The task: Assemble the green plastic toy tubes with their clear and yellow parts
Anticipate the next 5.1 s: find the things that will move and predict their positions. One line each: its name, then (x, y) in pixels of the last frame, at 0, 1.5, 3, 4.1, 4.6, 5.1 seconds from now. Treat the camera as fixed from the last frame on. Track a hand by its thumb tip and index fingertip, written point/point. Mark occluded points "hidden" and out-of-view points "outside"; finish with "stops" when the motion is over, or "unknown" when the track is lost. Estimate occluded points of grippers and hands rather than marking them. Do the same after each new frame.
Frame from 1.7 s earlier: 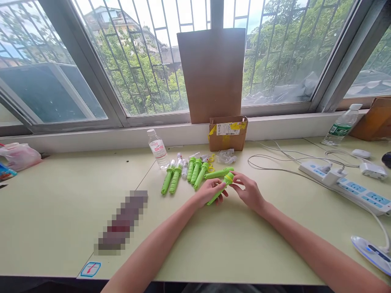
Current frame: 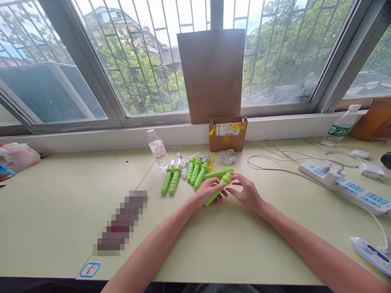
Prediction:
left hand: (227, 183)/(222, 188) (228, 184)/(221, 187) (228, 182)/(221, 186) (221, 174)/(223, 186) (222, 175)/(223, 186) (224, 177)/(223, 186)
right hand: (228, 188)/(230, 182) (230, 184)/(230, 183) (231, 184)/(230, 182) (234, 178)/(233, 181) (242, 170)/(236, 176) (242, 164)/(240, 168)

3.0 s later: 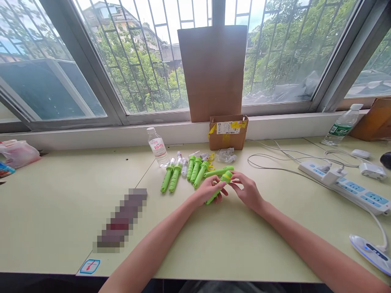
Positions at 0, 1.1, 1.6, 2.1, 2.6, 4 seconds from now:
left hand: (227, 181)/(221, 185) (221, 173)/(223, 185) (222, 174)/(223, 185) (224, 176)/(223, 184) stops
right hand: (231, 183)/(230, 181) (234, 177)/(233, 180) (241, 169)/(235, 175) (242, 164)/(240, 167) (238, 157)/(235, 158) (234, 163)/(234, 163)

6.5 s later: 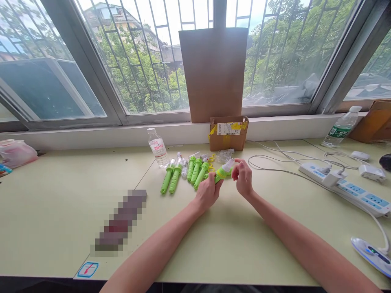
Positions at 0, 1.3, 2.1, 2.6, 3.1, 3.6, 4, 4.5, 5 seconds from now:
clear plastic connector cap: (229, 165) (216, 157) (230, 161) (232, 165) (229, 168) (232, 175) (233, 181) (231, 183) (230, 180)
clear plastic nozzle tube: hidden (227, 156) (243, 153) (239, 159) (234, 164) (236, 173) (237, 182) hidden hidden
left hand: (221, 182)/(218, 179) (220, 179)/(215, 179) (219, 181)/(219, 177) (220, 182)/(221, 177) (222, 181)/(219, 176) (221, 183)/(219, 178) (222, 187)/(220, 183) (216, 182)/(218, 180) (216, 181)/(212, 171)
right hand: (239, 162)/(231, 164) (220, 164)/(220, 167) (255, 145)/(248, 153) (242, 147)/(242, 158) (226, 160)/(229, 165) (231, 181)/(231, 180) (230, 187)/(227, 180) (225, 182)/(227, 187) (224, 186)/(223, 185)

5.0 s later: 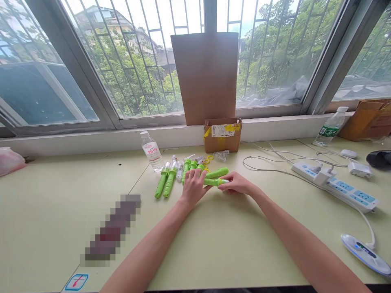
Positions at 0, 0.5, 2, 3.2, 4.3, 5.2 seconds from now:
green ribbed toy tube with yellow ring: (211, 182) (210, 178) (209, 179) (210, 182) (209, 185) (212, 191)
left hand: (211, 183)/(207, 173) (202, 170)/(199, 175) (207, 175)/(205, 175) (207, 173)/(205, 180) (210, 189)/(207, 187) (214, 198)/(207, 199)
right hand: (219, 188)/(218, 187) (219, 185)/(216, 182) (219, 184)/(220, 186) (219, 187)/(216, 184) (219, 180)/(223, 184) (223, 179)/(228, 186)

